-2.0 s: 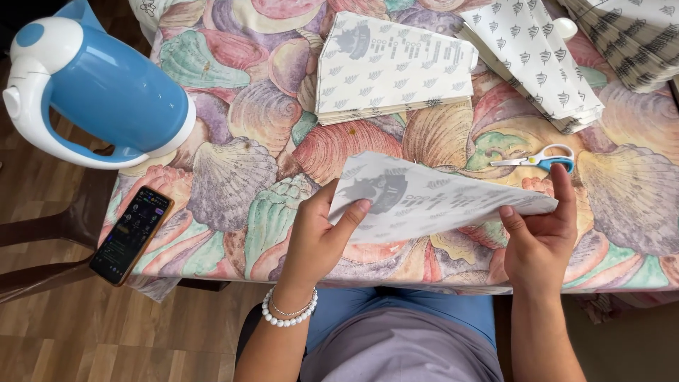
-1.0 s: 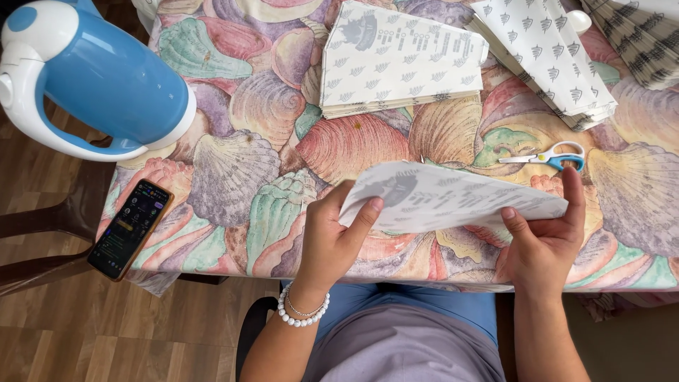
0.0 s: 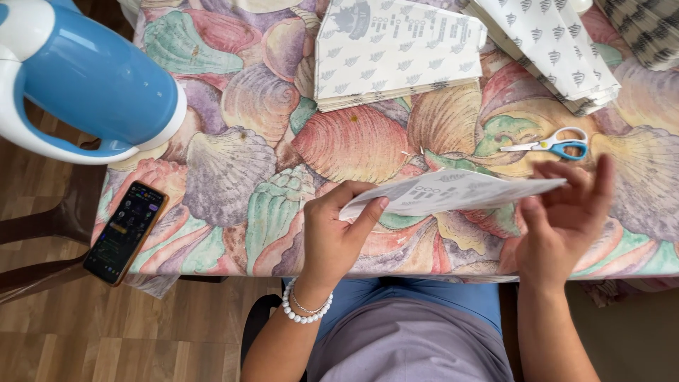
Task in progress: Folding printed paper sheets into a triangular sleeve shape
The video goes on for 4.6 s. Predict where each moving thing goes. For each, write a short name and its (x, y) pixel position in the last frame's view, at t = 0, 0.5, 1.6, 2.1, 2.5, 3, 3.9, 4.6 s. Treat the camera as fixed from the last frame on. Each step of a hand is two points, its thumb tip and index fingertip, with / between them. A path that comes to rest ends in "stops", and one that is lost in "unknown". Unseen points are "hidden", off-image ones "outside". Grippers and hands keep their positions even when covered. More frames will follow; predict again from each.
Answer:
white printed paper sheet: (446, 191) (440, 200) (428, 233) (427, 232) (427, 232) (444, 183) stops
left hand: (382, 198)/(377, 196) (386, 202)/(383, 199) (362, 170)/(367, 168) (359, 176)/(363, 177) (368, 179)/(374, 163) (367, 186)/(371, 181) (360, 190)/(351, 190) (342, 194)/(342, 202)
right hand: (527, 198)/(608, 159) (488, 170)/(491, 168) (421, 172)/(423, 172) (419, 174)/(420, 174) (420, 172)/(421, 171) (529, 183)/(539, 122) (482, 205)/(503, 171) (484, 200)/(505, 167)

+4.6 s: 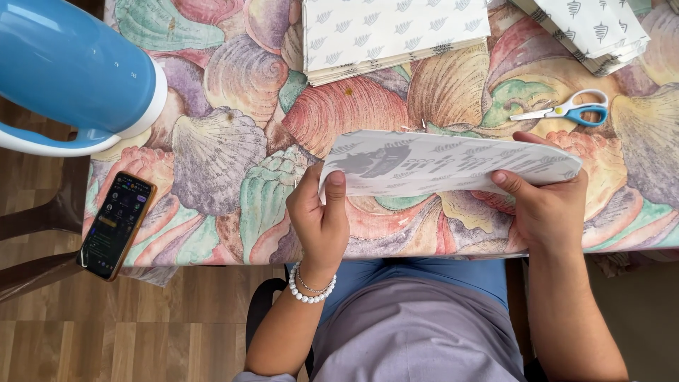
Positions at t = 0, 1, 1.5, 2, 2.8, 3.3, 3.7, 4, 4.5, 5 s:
white printed paper sheet: (446, 162) (422, 169) (423, 172) (422, 172) (422, 194) (420, 193) (416, 194) stops
left hand: (335, 176)/(337, 184) (345, 182)/(339, 167) (359, 185)/(349, 184) (362, 183)/(348, 180) (357, 130)/(358, 127) (353, 133)/(349, 132) (350, 131)/(348, 137) (354, 133)/(353, 139) (350, 138)/(347, 148) (356, 141)/(356, 146)
right hand: (492, 175)/(515, 137) (470, 139)/(484, 128) (471, 137)/(477, 130) (465, 139)/(468, 135) (410, 130)/(409, 128) (413, 133)/(414, 132) (433, 138)/(436, 138) (436, 146)/(442, 147) (422, 145)/(412, 139) (421, 145)/(397, 135)

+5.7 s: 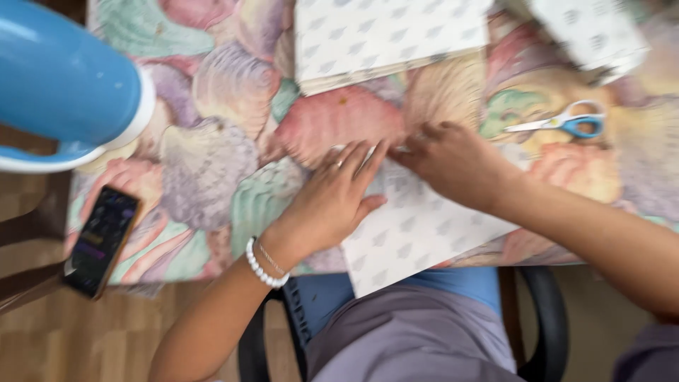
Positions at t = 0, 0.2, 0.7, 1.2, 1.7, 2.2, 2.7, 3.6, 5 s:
white printed paper sheet: (416, 215) (416, 213) (418, 213) (421, 211) (422, 210) (419, 209) (417, 213) (418, 212) (435, 206)
left hand: (385, 198)/(388, 142) (395, 197)/(379, 149) (396, 207)/(384, 149) (394, 201)/(383, 150) (395, 201)/(386, 142) (392, 200)/(386, 148) (408, 192)/(387, 150) (407, 188)/(410, 144) (443, 189)/(456, 148)
right hand: (418, 164)/(395, 156) (418, 162)/(395, 156) (474, 150)/(476, 157) (499, 149)/(492, 150) (497, 156)/(494, 157) (496, 161)/(504, 166) (493, 171)/(429, 148) (494, 168)/(441, 145) (554, 150)/(531, 128)

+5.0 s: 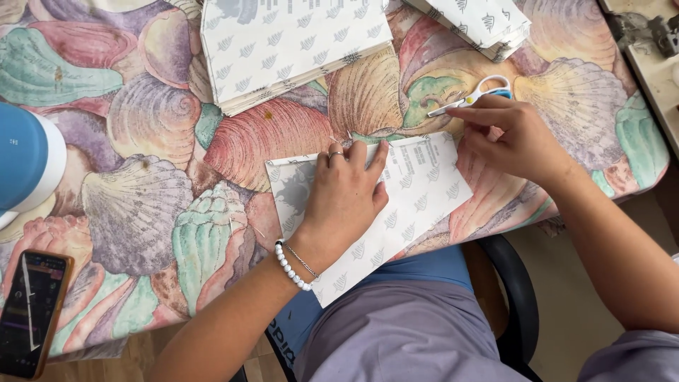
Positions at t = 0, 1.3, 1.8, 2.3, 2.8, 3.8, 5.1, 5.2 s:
white printed paper sheet: (377, 202) (377, 206) (366, 207) (429, 138) (406, 205) (421, 182) (385, 175) (388, 177)
left hand: (381, 184)/(384, 142) (382, 181)/(392, 143) (378, 177)/(374, 147) (367, 176)/(361, 124) (348, 239)/(356, 207) (325, 209)/(245, 104) (306, 239)/(311, 224) (307, 243)/(316, 231)
right hand: (473, 128)/(447, 111) (539, 181)/(534, 156) (513, 180)/(524, 154) (463, 189)/(513, 81) (445, 199)/(466, 159) (434, 162)/(445, 136) (333, 284)/(326, 252) (332, 284)/(327, 251)

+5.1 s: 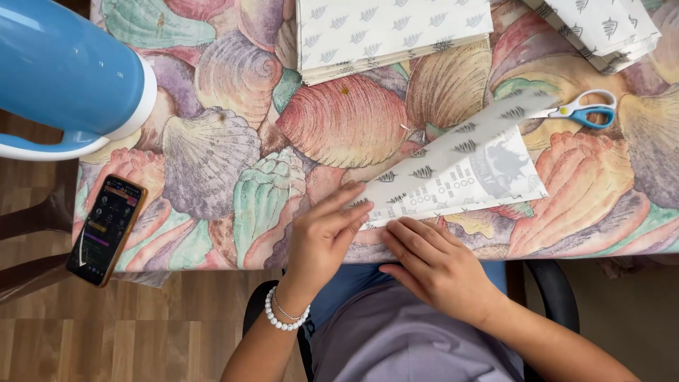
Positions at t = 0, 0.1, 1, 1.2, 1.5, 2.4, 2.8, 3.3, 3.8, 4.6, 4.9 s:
white printed paper sheet: (462, 170) (463, 173) (461, 177) (460, 178) (461, 179) (463, 180) (463, 181) (460, 180) (460, 181) (470, 175) (450, 186)
left hand: (365, 217)/(374, 203) (365, 221)/(376, 212) (357, 230)/(362, 231) (356, 228)/(361, 228) (356, 226)/(361, 228) (365, 234)/(374, 227) (362, 227)/(377, 225) (361, 226)/(373, 225) (355, 230)/(367, 229) stops
right hand: (381, 267)/(382, 234) (380, 267)/(383, 234) (424, 229)/(405, 214) (420, 224)/(406, 213) (416, 224)/(408, 217) (428, 223)/(410, 216) (447, 215)/(442, 222) (445, 217)/(441, 221) (439, 222)/(440, 222) (395, 209)/(398, 183) (488, 164)/(498, 138)

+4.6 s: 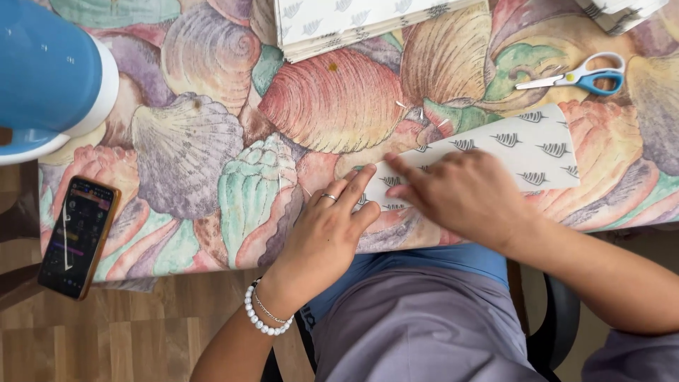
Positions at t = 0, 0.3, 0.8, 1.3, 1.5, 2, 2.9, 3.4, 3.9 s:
white printed paper sheet: (477, 154) (454, 166) (456, 167) (461, 168) (463, 166) (457, 162) (457, 164) (461, 163) (470, 156)
left hand: (359, 219)/(363, 219) (355, 218)/(364, 217) (351, 215)/(365, 218) (372, 219)/(388, 213) (383, 212)/(385, 204) (375, 209)/(385, 199) (379, 214)/(402, 184) (373, 209)/(388, 191) (381, 214)/(401, 182)
right hand: (397, 195)/(398, 167) (493, 140)/(501, 111) (494, 196)/(477, 195) (539, 190)/(525, 186) (540, 190)/(526, 182) (442, 199)/(430, 148) (523, 192)/(519, 178) (523, 199)/(516, 186) (431, 176)/(421, 139)

